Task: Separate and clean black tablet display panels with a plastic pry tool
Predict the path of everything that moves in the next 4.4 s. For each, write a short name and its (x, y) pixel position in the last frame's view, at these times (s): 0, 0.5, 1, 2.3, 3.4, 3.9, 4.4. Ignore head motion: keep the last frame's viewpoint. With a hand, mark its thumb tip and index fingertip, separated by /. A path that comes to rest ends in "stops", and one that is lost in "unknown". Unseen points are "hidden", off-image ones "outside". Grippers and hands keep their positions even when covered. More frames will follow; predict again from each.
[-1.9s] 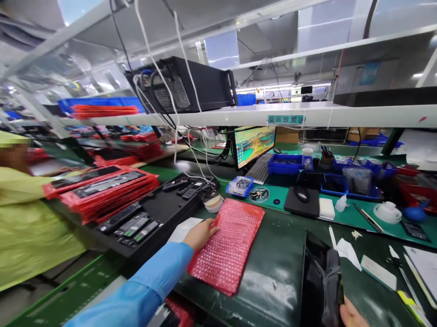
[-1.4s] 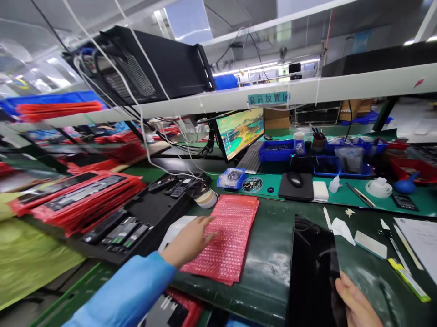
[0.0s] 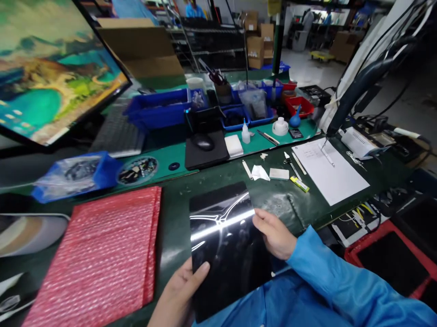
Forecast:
black tablet display panel: (229, 249) (208, 247) (237, 290) (252, 295) stops
right hand: (252, 210)/(240, 216) (242, 232)/(241, 223) (231, 278)/(242, 276) (247, 259)/(241, 259) (256, 259)/(251, 267) (256, 262)/(253, 268) (257, 264)/(253, 271)

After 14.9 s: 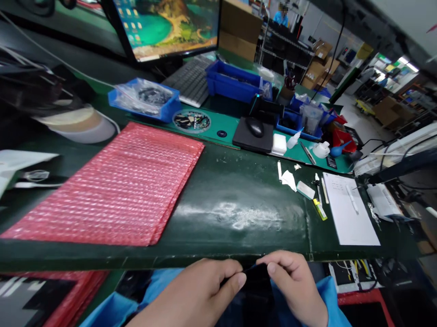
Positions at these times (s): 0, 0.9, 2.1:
black tablet display panel: (258, 300) (239, 257) (239, 262)
white plastic pry tool: (279, 170) (278, 168) (272, 200)
left hand: (244, 271)/(225, 297) (235, 235)/(221, 249) (235, 238)/(220, 253)
right hand: (261, 265)/(252, 265) (273, 165)/(276, 166) (262, 202)/(259, 205)

